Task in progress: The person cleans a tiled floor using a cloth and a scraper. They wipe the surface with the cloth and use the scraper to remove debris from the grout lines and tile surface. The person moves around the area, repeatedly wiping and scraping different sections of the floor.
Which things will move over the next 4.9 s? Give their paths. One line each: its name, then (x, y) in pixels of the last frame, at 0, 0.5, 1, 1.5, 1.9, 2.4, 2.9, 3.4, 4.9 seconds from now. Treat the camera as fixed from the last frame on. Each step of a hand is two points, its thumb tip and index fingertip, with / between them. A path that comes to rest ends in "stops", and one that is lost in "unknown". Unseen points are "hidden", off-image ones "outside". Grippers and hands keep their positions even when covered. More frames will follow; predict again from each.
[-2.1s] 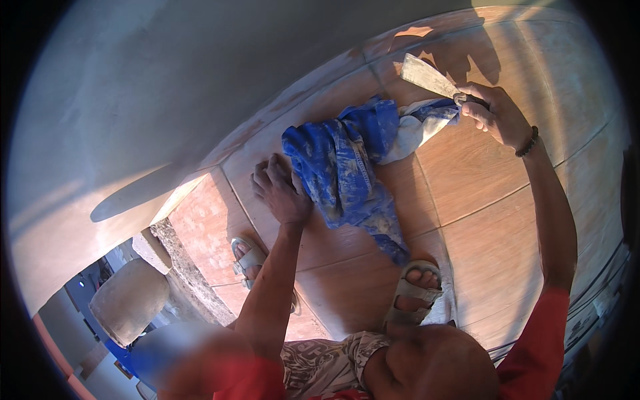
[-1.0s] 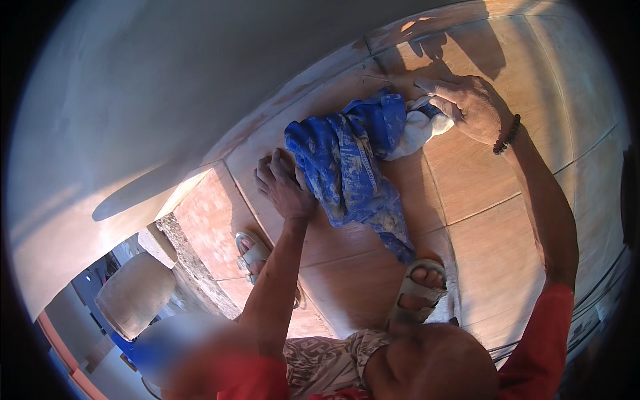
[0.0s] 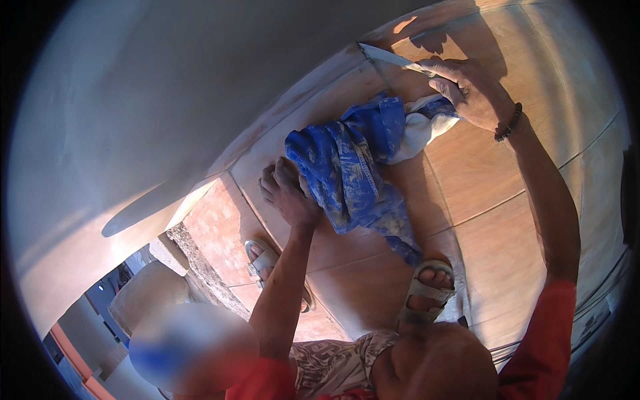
metal scraper with black handle: (412, 66) (423, 64) (421, 66) (403, 91) (363, 96) (321, 97) (343, 85) (347, 88) (419, 83)
left hand: (308, 171)/(279, 160) (308, 172)/(280, 161) (308, 171)/(280, 160) (308, 171)/(278, 160) (310, 169)/(278, 159) (313, 169)/(275, 158) (316, 172)/(273, 161) (317, 174)/(271, 162) (297, 187)/(264, 174)
right hand: (437, 80)/(424, 63) (437, 76)/(423, 60) (440, 72)/(429, 58) (424, 100)/(413, 80) (362, 137)/(376, 97) (316, 134)/(338, 96) (337, 123)/(355, 86) (358, 128)/(364, 92) (463, 96)/(457, 75)

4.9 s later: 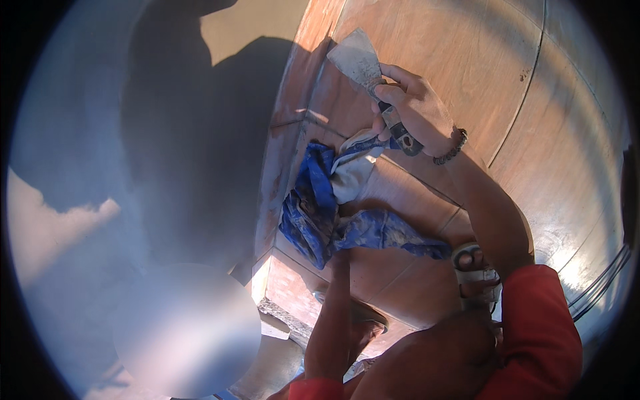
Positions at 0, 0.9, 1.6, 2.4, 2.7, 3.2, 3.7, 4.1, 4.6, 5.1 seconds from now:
metal scraper with black handle: (377, 90) (395, 17) stops
blue and white cloth: (330, 205) (340, 209) (409, 115) (398, 59) (392, 62) (381, 75) (393, 64) (370, 75) (395, 98) (403, 98)
left hand: (332, 234)/(302, 236) (309, 241)/(301, 227) (401, 141)/(387, 124) (380, 146)/(355, 123) (379, 147)/(353, 124) (376, 147)/(349, 125) (379, 149)/(351, 128) (381, 148)/(354, 125) (384, 159)/(342, 132) (387, 150)/(348, 123)
right hand: (380, 95)/(373, 75) (374, 152)/(369, 140) outside outside outside outside outside outside (305, 39)/(310, 29) (320, 16)/(328, 12)

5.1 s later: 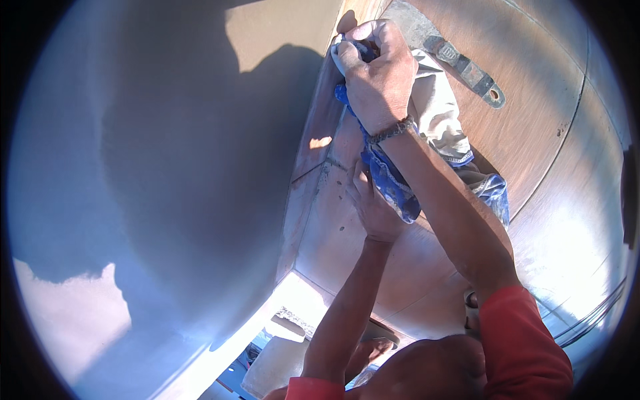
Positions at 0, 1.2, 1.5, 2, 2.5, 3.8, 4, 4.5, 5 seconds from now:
metal scraper with black handle: (440, 48) (440, 48) (440, 48) (440, 48) (440, 48) (346, 163) (334, 159) (357, 104) outside
blue and white cloth: (435, 140) (439, 155) (435, 164) (432, 159) (375, 185) stops
left hand: (412, 188)/(373, 159) (313, 270)/(306, 283) (311, 270)/(303, 282) (310, 268)/(303, 280) (310, 267)/(303, 280) (314, 265)/(306, 276) stops
right hand: (347, 42)/(356, 37) (313, 141)/(319, 135) (313, 145)/(319, 139) (316, 137)/(320, 131) (371, 272)/(364, 262) (358, 198)/(353, 157) (359, 201)/(352, 159) (366, 149)/(366, 102) (406, 43)/(400, 4)

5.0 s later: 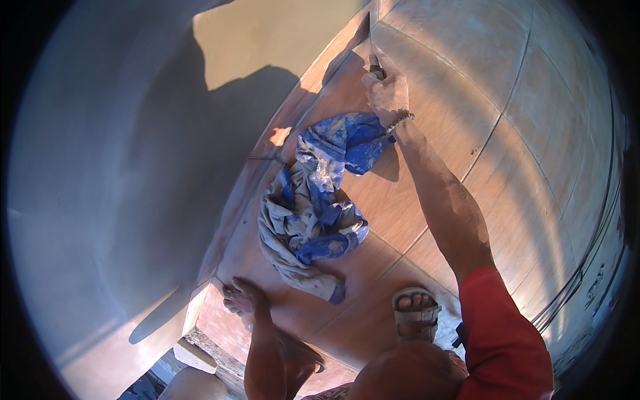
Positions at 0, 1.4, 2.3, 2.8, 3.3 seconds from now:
metal scraper with black handle: (372, 47) (390, 38) (407, 26) (409, 28) (415, 25)
right hand: (367, 78)/(372, 53) (387, 58)/(388, 38) (411, 53)/(408, 30) (416, 55)/(405, 31) (427, 35)/(413, 24)

